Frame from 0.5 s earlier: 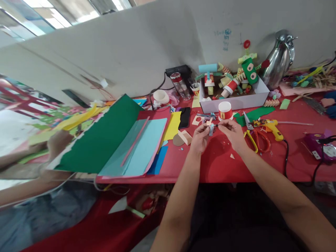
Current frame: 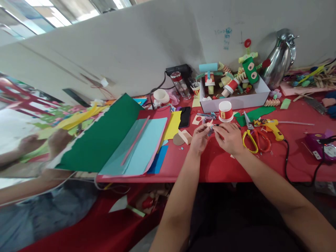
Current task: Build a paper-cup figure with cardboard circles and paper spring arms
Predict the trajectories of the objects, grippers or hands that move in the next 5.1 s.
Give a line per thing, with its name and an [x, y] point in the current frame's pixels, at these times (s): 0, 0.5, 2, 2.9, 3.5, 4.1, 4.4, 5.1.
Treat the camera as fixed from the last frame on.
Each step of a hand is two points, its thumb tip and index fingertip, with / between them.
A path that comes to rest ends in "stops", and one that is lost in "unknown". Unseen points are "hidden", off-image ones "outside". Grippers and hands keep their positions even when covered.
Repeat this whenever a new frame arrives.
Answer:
blue and pink paper spring: [209, 132] [211, 133] [210, 135] [211, 133] [190, 125] [193, 129] [192, 128] [189, 125]
small peach paper hand cutout: [209, 125] [213, 124] [211, 128] [215, 125] [192, 118] hidden hidden hidden
left hand: [212, 127]/[209, 125] [212, 130]/[211, 130] [211, 128]/[210, 127] [213, 129]/[212, 128] [190, 122]/[189, 120] [193, 130]/[190, 124] [190, 132]/[190, 124] [189, 132]/[190, 122]
right hand: [216, 131]/[211, 129] [220, 124]/[218, 123] [215, 132]/[210, 129] [219, 125]/[215, 125] [216, 137]/[211, 137] [207, 139]/[204, 137] [205, 139]/[202, 140] [206, 141]/[204, 141]

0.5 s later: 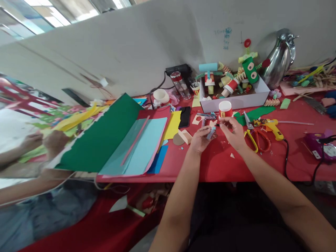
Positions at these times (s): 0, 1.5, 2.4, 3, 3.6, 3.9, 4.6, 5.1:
blue and pink paper spring: [211, 133] [210, 135] [211, 133] [190, 125] [193, 129] [192, 127] [189, 125] [189, 128]
small peach paper hand cutout: [213, 124] [211, 128] [215, 124] [192, 118] hidden hidden hidden hidden
small peach paper hand cutout: hidden hidden hidden [199, 135] hidden hidden hidden [217, 134]
left hand: [212, 129]/[211, 129] [211, 128]/[210, 127] [213, 129]/[212, 127] [190, 121]/[189, 120] [193, 129]/[190, 123] [190, 132]/[190, 124] [189, 131]/[190, 122] [203, 126]/[202, 119]
right hand: [220, 124]/[218, 123] [215, 131]/[210, 128] [219, 125]/[215, 125] [215, 137]/[211, 137] [207, 139]/[204, 136] [205, 139]/[202, 140] [206, 141]/[204, 140] [216, 137]/[213, 132]

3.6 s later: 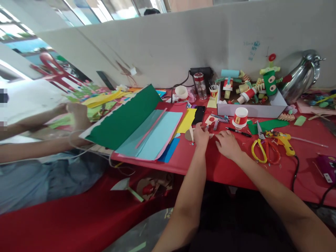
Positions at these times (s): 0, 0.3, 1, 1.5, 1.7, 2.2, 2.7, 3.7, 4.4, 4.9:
small peach paper hand cutout: hidden hidden hidden [229, 137] [232, 136] [248, 124] [253, 121] [246, 125] [237, 126] [240, 125]
blue and pink paper spring: hidden hidden hidden [216, 123] [220, 123] [224, 127] [220, 127] [225, 121] [230, 131] [229, 131]
left hand: [204, 129]/[203, 123] [201, 131]/[202, 123] [201, 130]/[203, 121] [215, 128]/[215, 121] [220, 127]/[219, 120] [221, 129]/[222, 126] [217, 128]/[218, 126] [226, 123]/[226, 121] [229, 132]/[228, 128] [231, 132]/[228, 128]
right hand: [217, 141]/[214, 137] [216, 140]/[212, 141] [215, 142]/[214, 141] [227, 140]/[225, 134] [229, 136]/[228, 135] [250, 123]/[251, 125] [251, 123]/[253, 126] [246, 124]/[248, 128] [236, 129]/[238, 132] [240, 128]/[242, 129]

